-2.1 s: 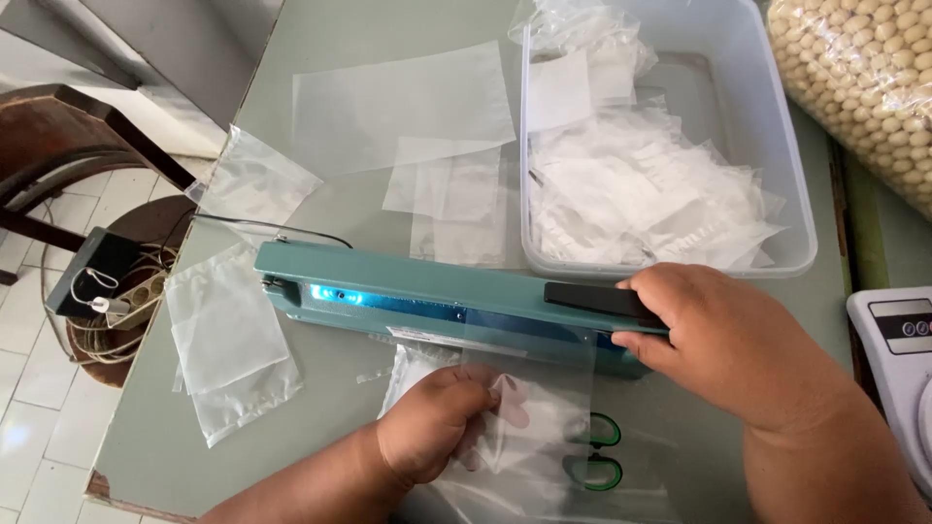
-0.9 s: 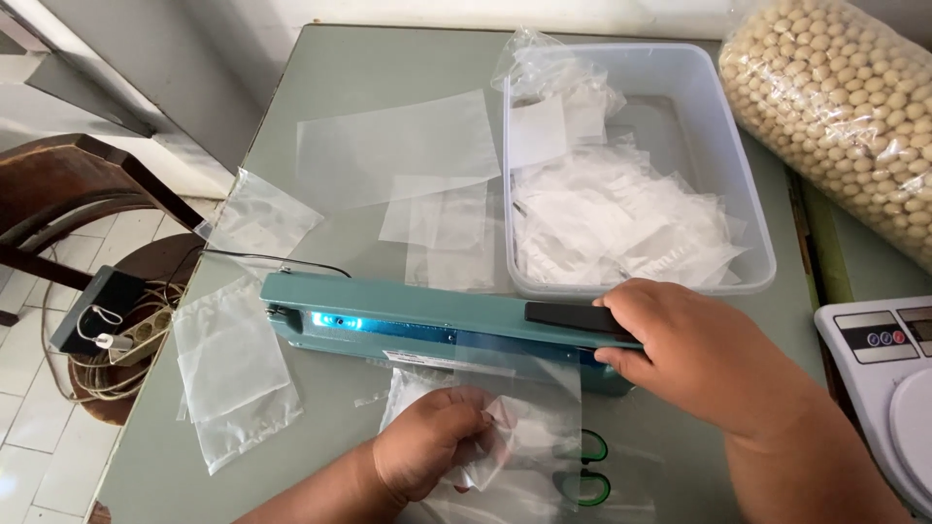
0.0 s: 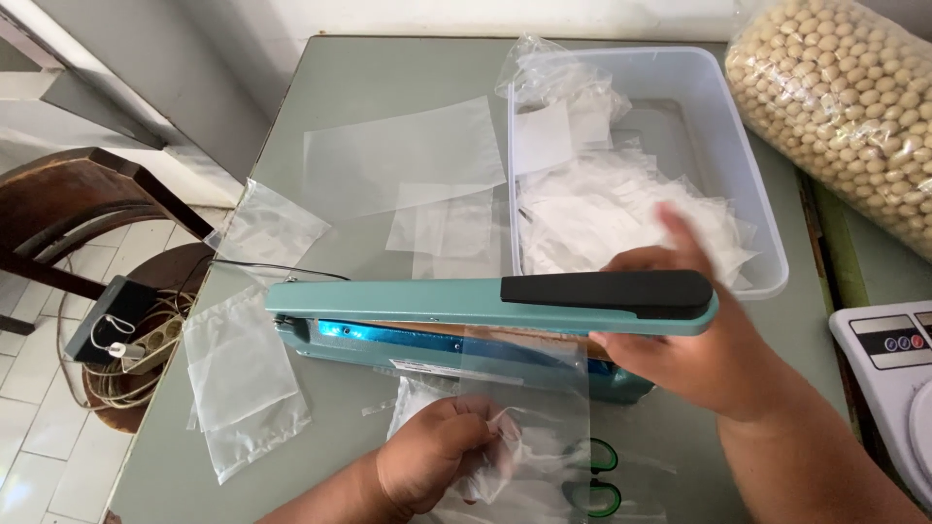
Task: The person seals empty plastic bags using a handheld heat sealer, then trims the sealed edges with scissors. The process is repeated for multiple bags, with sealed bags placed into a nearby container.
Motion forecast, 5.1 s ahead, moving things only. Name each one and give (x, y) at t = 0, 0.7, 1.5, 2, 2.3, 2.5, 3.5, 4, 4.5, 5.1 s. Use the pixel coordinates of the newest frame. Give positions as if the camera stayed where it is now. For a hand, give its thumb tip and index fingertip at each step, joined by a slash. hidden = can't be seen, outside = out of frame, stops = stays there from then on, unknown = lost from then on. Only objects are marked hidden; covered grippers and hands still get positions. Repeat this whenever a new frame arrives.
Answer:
small clear plastic bag: (524, 413) (519, 413) (526, 421) (514, 457) (503, 462) (500, 486) (742, 514) stops
left hand: (495, 417)/(512, 438) (488, 428)/(507, 441) (492, 445)/(514, 445) (503, 456)/(514, 418) (478, 404)/(491, 392) (479, 405)/(498, 407) (529, 508)/(551, 453) (532, 490)/(544, 457) (537, 480)/(542, 464) (534, 476)/(536, 459)
right hand: (606, 346)/(663, 212) (589, 347)/(575, 328) (603, 357)/(558, 337) (546, 421)/(553, 425) (533, 412)/(546, 420) (544, 408)/(561, 425) (763, 474)/(805, 449) (693, 478)/(694, 408) (682, 283)/(691, 259) (654, 163)/(667, 166)

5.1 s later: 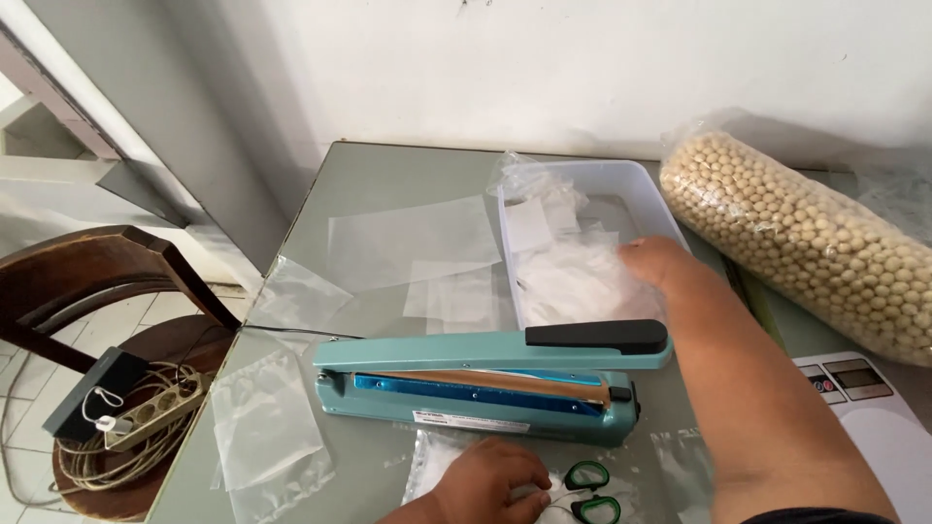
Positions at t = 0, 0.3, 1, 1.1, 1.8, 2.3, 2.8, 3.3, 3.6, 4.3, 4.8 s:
clear plastic bag: hidden (599, 265) (666, 233) (685, 227) (565, 483) (551, 468) (541, 452) (543, 455) (542, 450) (541, 455) (528, 454)
left hand: (548, 500)/(547, 488) (550, 498)/(549, 489) (550, 501)/(551, 489) (550, 500)/(553, 487) (531, 489)/(545, 489) (511, 448)/(533, 443) (493, 431)/(520, 428) (495, 432)/(517, 442) (494, 433)/(518, 443) (497, 424)/(522, 423) (486, 415)/(499, 400)
right hand: (618, 246)/(626, 248) (621, 257)/(624, 257) (682, 199)/(675, 196) (701, 207)/(691, 206) (581, 450)/(579, 418) (612, 428)/(604, 424) (572, 465)/(569, 471) (570, 483)/(572, 486) (575, 480)/(572, 460) (588, 439)/(581, 396) (576, 452)/(566, 417)

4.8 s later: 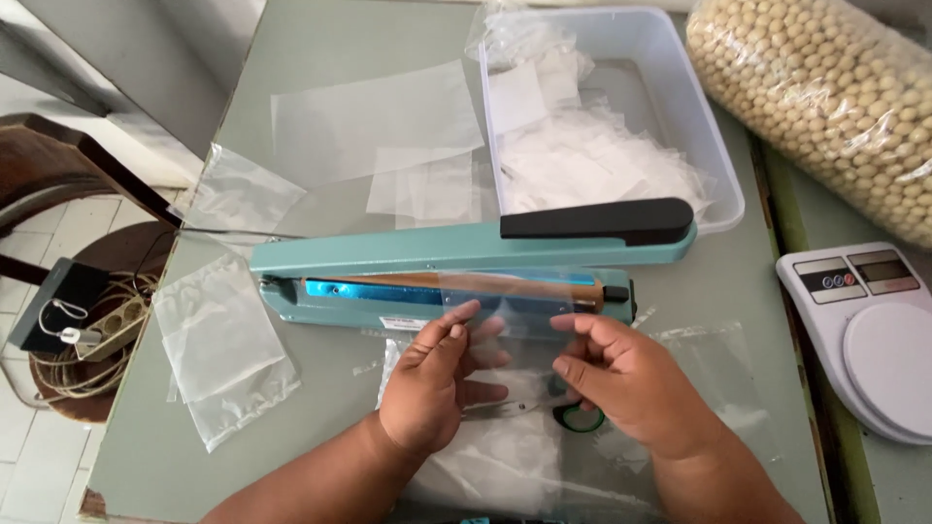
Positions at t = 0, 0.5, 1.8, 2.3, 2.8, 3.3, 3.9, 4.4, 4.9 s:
clear plastic bag: (507, 364) (517, 353) (529, 427) (536, 425) (514, 438) (520, 454) (515, 463) (501, 455) (411, 442)
green-handled scissors: (555, 403) (555, 403) (555, 403) (555, 403) (555, 403) (555, 403) (555, 403) (555, 403) (541, 387)
left hand: (459, 324)/(476, 306) (468, 335)/(487, 311) (496, 388)/(495, 375) (492, 377)/(496, 375) (521, 412)/(521, 360) (518, 399)/(523, 410) (523, 410)/(518, 428) (491, 378)/(509, 384) (464, 334)/(455, 332)
right hand: (561, 361)/(552, 323) (582, 339)/(577, 311) (581, 386)/(572, 385) (616, 356)/(593, 352) (543, 380)/(542, 405) (540, 395)/(524, 408) (539, 413)/(537, 415) (565, 419)/(546, 416) (569, 417)/(558, 388)

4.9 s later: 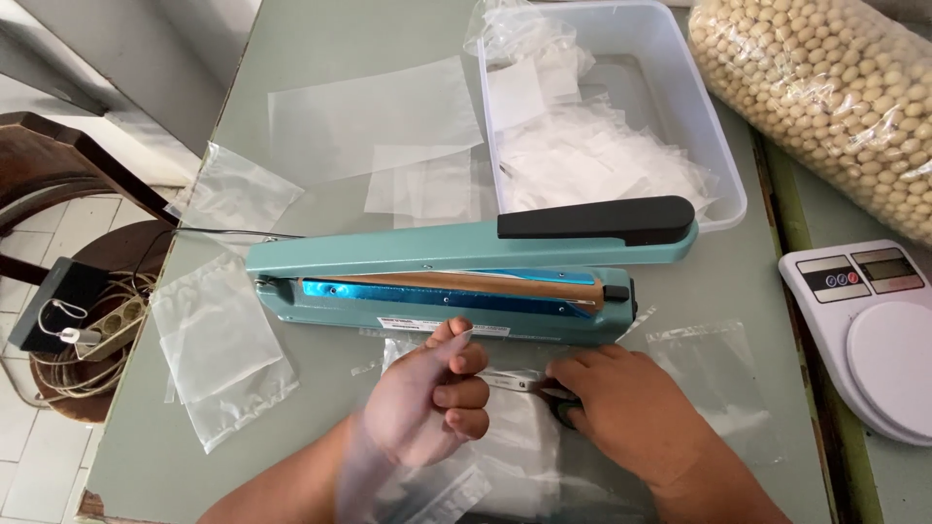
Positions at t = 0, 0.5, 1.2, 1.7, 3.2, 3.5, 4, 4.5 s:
clear plastic bag: (411, 444) (375, 443) (516, 481) (425, 438) (379, 353) (373, 354) stops
green-handled scissors: (542, 387) (589, 390) (569, 434) (581, 420) (378, 469) (384, 451) (374, 450) (379, 439)
left hand: (463, 334)/(455, 333) (452, 353)/(443, 346) (533, 439)/(535, 429) (515, 427)/(518, 432) (473, 382)/(468, 383) (475, 382)/(455, 381) stops
right hand: (570, 417)/(559, 388) (613, 412)/(603, 379) (541, 428)/(554, 406) (536, 419)/(557, 391) (498, 499)/(498, 441) (494, 490)/(499, 438) stops

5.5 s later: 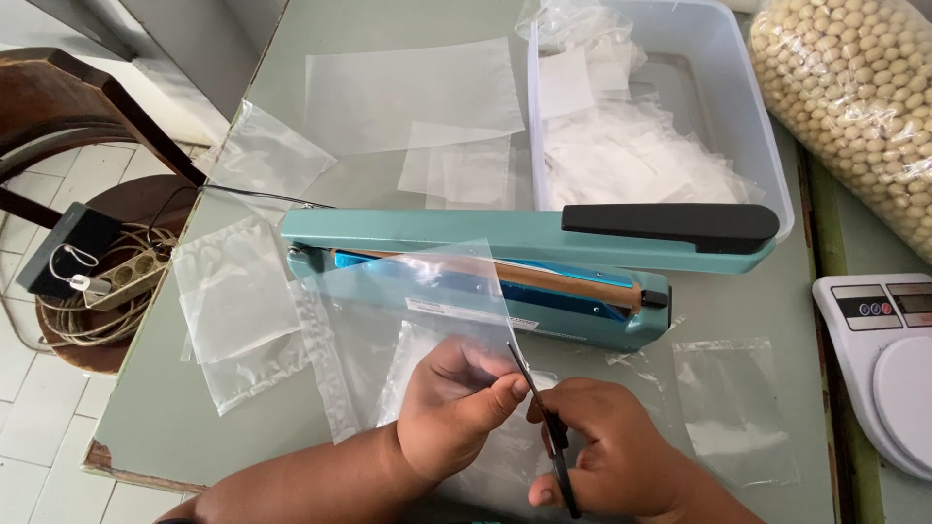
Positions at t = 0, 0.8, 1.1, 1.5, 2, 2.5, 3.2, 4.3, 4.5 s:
right hand: (535, 497)/(535, 429) (560, 504)/(533, 433) (551, 508)/(535, 437) (535, 498)/(536, 430) (529, 498)/(529, 420) (516, 499)/(532, 419) (507, 493)/(545, 433) (514, 500)/(529, 419) (512, 500)/(532, 420)

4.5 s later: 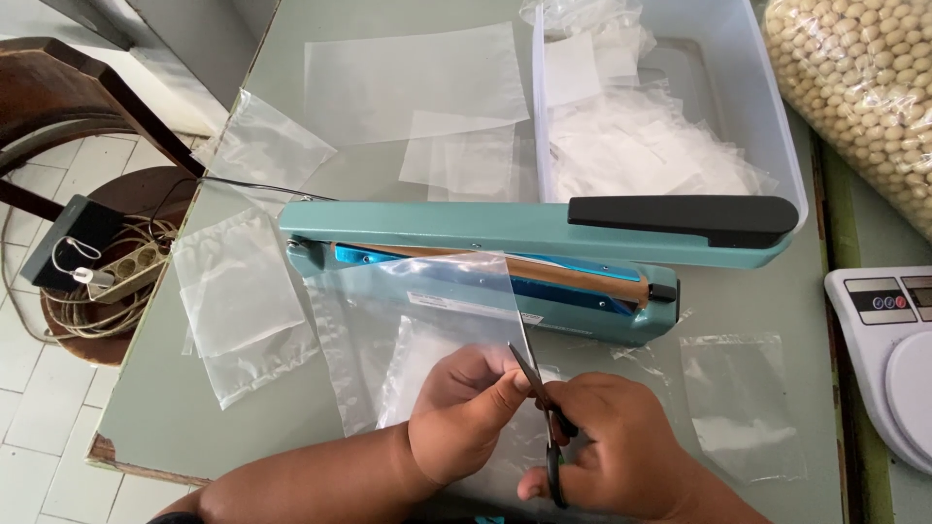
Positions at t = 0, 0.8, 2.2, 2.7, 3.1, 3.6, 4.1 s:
clear plastic bag: (422, 344) (434, 344) (486, 332) (507, 348) (516, 314) (463, 292) (529, 369)
green-handled scissors: (546, 405) (550, 403) (668, 371) (650, 367) (649, 364) (587, 424) (554, 457)
left hand: (523, 378)/(520, 384) (536, 383)/(539, 402) (555, 400)/(549, 407) (547, 376)/(559, 396) (496, 341)/(534, 349) (486, 336)/(496, 330) (505, 333)/(522, 388)
right hand: (515, 498)/(536, 417) (517, 492)/(537, 407) (577, 399)/(606, 359) (570, 399)/(592, 373) (571, 397)/(597, 376) (581, 488)/(563, 387) (562, 470)/(573, 456)

